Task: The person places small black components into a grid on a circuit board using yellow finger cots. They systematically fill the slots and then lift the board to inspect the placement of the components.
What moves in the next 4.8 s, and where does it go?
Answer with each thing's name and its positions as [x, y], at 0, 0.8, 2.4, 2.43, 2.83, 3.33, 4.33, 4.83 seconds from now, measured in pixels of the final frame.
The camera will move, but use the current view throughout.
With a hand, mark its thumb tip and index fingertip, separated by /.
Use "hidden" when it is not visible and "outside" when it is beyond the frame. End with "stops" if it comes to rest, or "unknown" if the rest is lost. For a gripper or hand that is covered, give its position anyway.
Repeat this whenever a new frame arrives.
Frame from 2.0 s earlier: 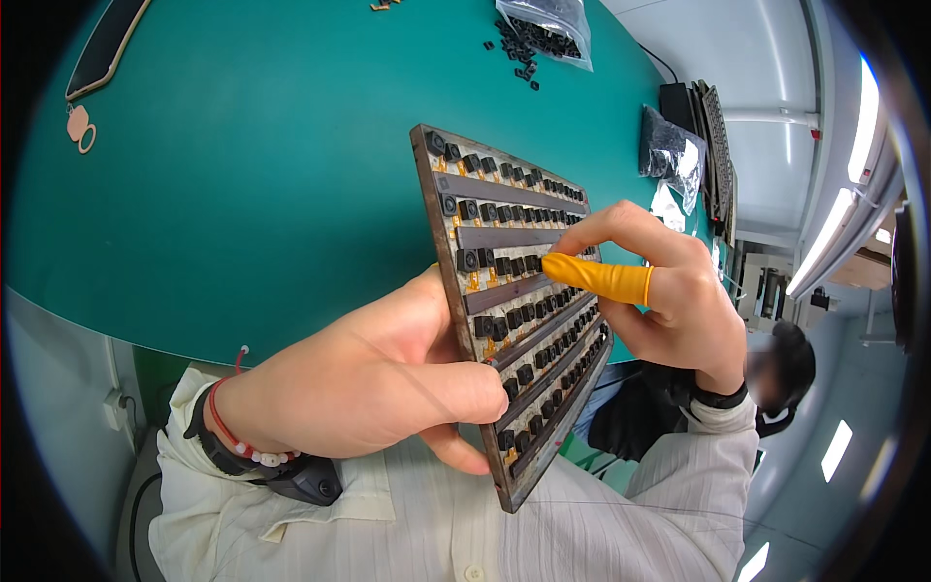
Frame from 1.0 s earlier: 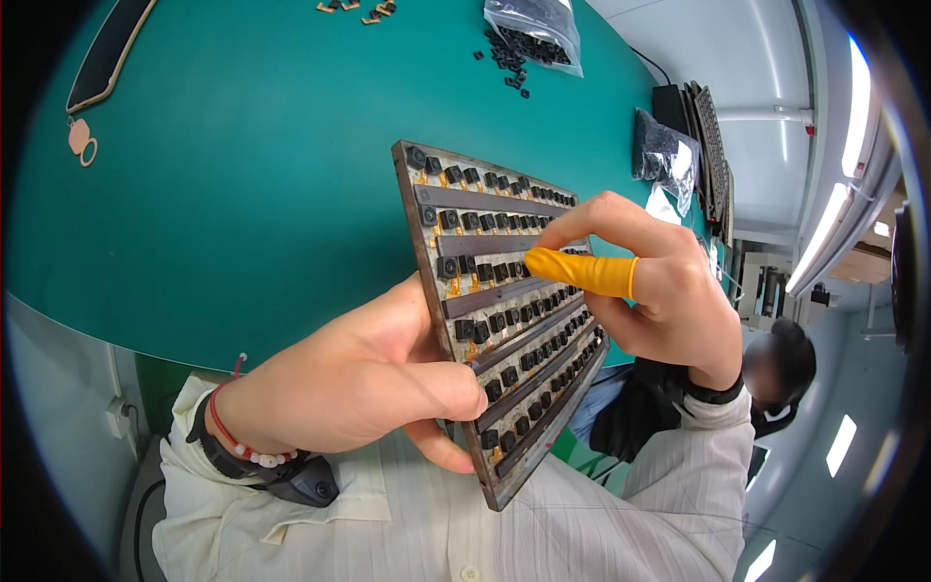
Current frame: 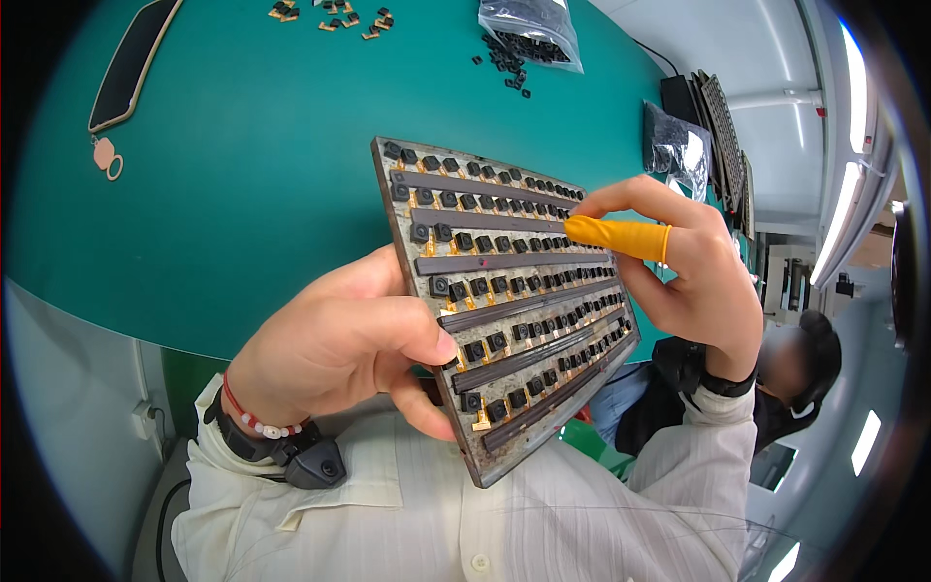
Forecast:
left hand: [447, 340]/[491, 261] [402, 308]/[470, 246] [421, 334]/[481, 256] [417, 334]/[478, 255] [391, 331]/[461, 248] [427, 355]/[467, 262] [401, 350]/[449, 257] [334, 316]/[407, 226]
right hand: [625, 259]/[595, 235] [654, 291]/[630, 261] [636, 275]/[594, 252] [640, 277]/[601, 255] [640, 298]/[618, 272] [584, 328]/[580, 312] [636, 296]/[606, 274] [652, 301]/[641, 275]

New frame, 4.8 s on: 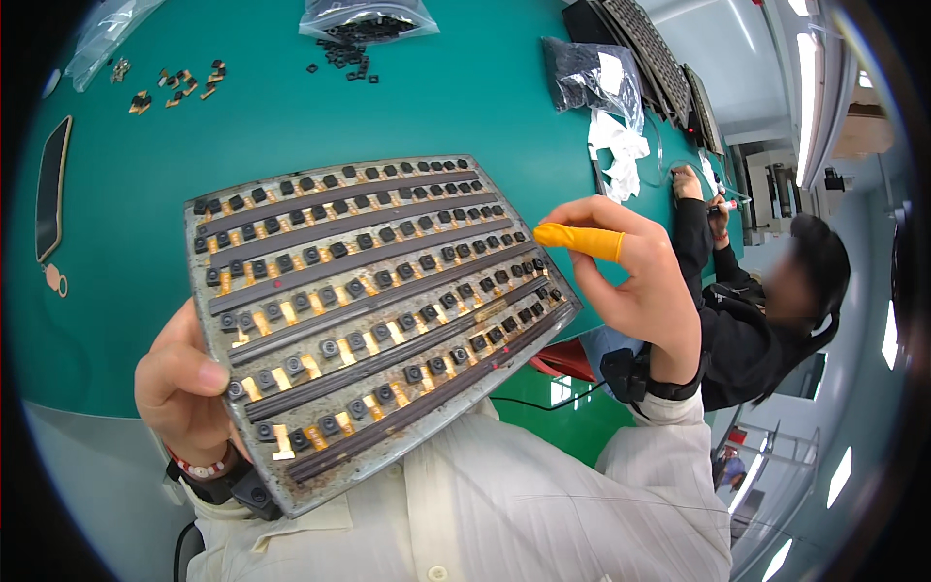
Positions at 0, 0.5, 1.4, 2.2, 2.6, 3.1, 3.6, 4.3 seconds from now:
metal tray with rows of black components: [375, 298] [375, 291] [393, 286] [390, 291] [382, 296] [385, 282] [391, 283] [392, 284]
left hand: [205, 371]/[262, 266] [194, 373]/[246, 261] [181, 364]/[243, 263] [175, 337]/[241, 253] [182, 347]/[249, 253] [170, 315]/[239, 247] [172, 317]/[245, 249] [168, 309]/[236, 240]
right hand: [580, 261]/[553, 234] [558, 276]/[557, 245] [547, 319]/[552, 253] [533, 305]/[527, 248] [527, 315]/[497, 274] [519, 299]/[508, 244] [527, 296]/[509, 240] [523, 305]/[507, 272]

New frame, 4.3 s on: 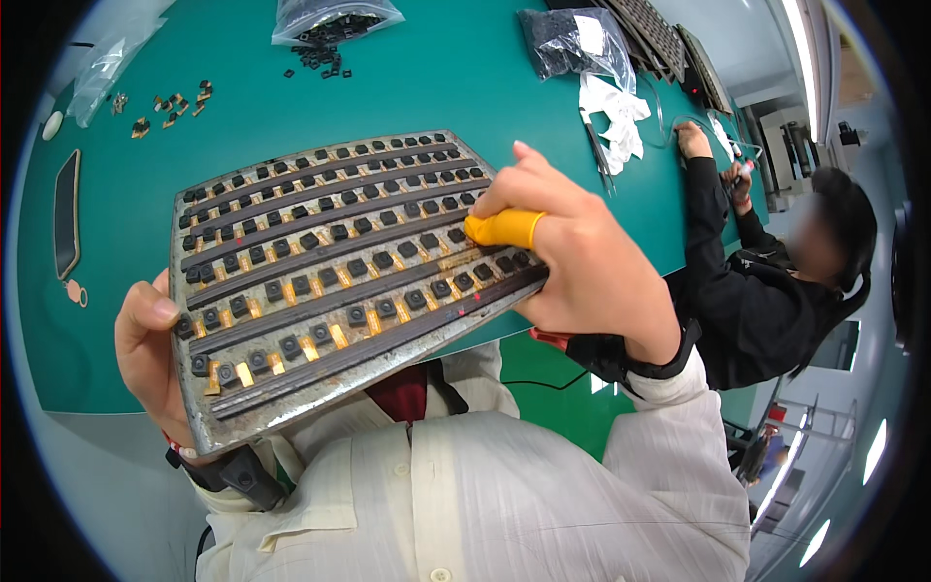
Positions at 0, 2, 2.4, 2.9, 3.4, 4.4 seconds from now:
left hand: [165, 298]/[223, 233] [153, 307]/[218, 238] [158, 311]/[225, 234] [165, 340]/[226, 245] [135, 298]/[193, 237] [146, 301]/[209, 243]
right hand: [511, 272]/[485, 237] [524, 257]/[503, 187] [518, 265]/[496, 193] [530, 273]/[504, 206] [527, 250]/[507, 187] [528, 272]/[469, 228]

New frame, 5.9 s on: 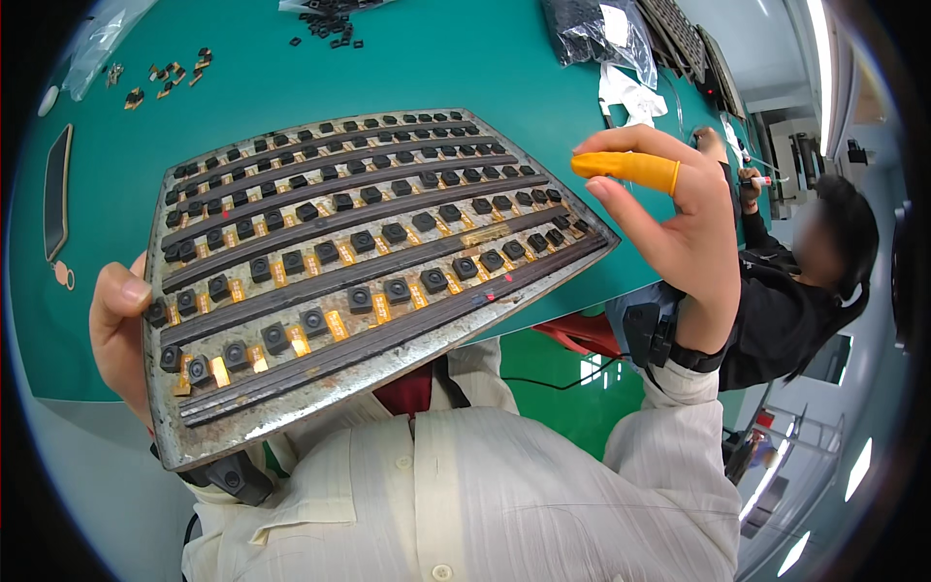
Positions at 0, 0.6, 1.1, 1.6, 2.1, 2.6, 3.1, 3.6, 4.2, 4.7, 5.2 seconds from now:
metal tray with rows of black components: [371, 240] [380, 245] [378, 246] [380, 257] [372, 257] [325, 247] [342, 240] [344, 244] [344, 248] [335, 247] [329, 251]
small black component with gold flex tab: hidden hidden [520, 205] [509, 218] [507, 226] [336, 32] [221, 70] stops
left hand: [140, 293]/[209, 225] [147, 299]/[220, 212] [161, 306]/[231, 212] [173, 308]/[240, 216] [189, 308]/[257, 214] [209, 315]/[284, 222] [234, 306]/[303, 220] [201, 283]/[274, 210] [193, 277]/[264, 206] [193, 289]/[281, 212] [199, 297]/[282, 214]
right hand: [594, 186]/[595, 168] [596, 206]/[600, 190] [533, 207]/[529, 178] [528, 224]/[521, 196] [521, 239]/[525, 212] [380, 53]/[398, 32] [268, 29]/[269, 18] [511, 180]/[506, 129] [488, 344]/[490, 215] [418, 348]/[343, 270] [421, 347]/[347, 295]

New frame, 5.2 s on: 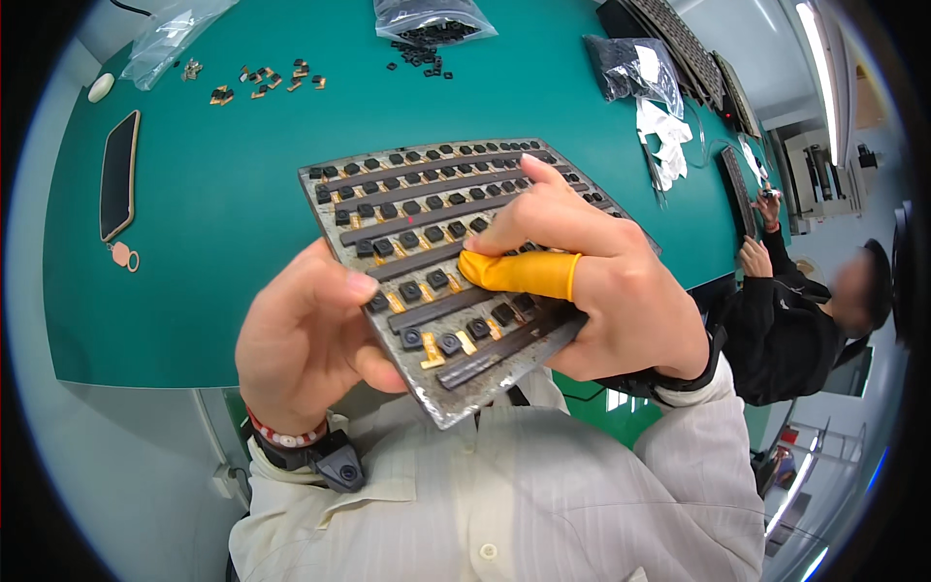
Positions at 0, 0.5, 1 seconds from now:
right hand: [527, 329]/[482, 280] [546, 297]/[532, 217] [549, 291]/[555, 220]

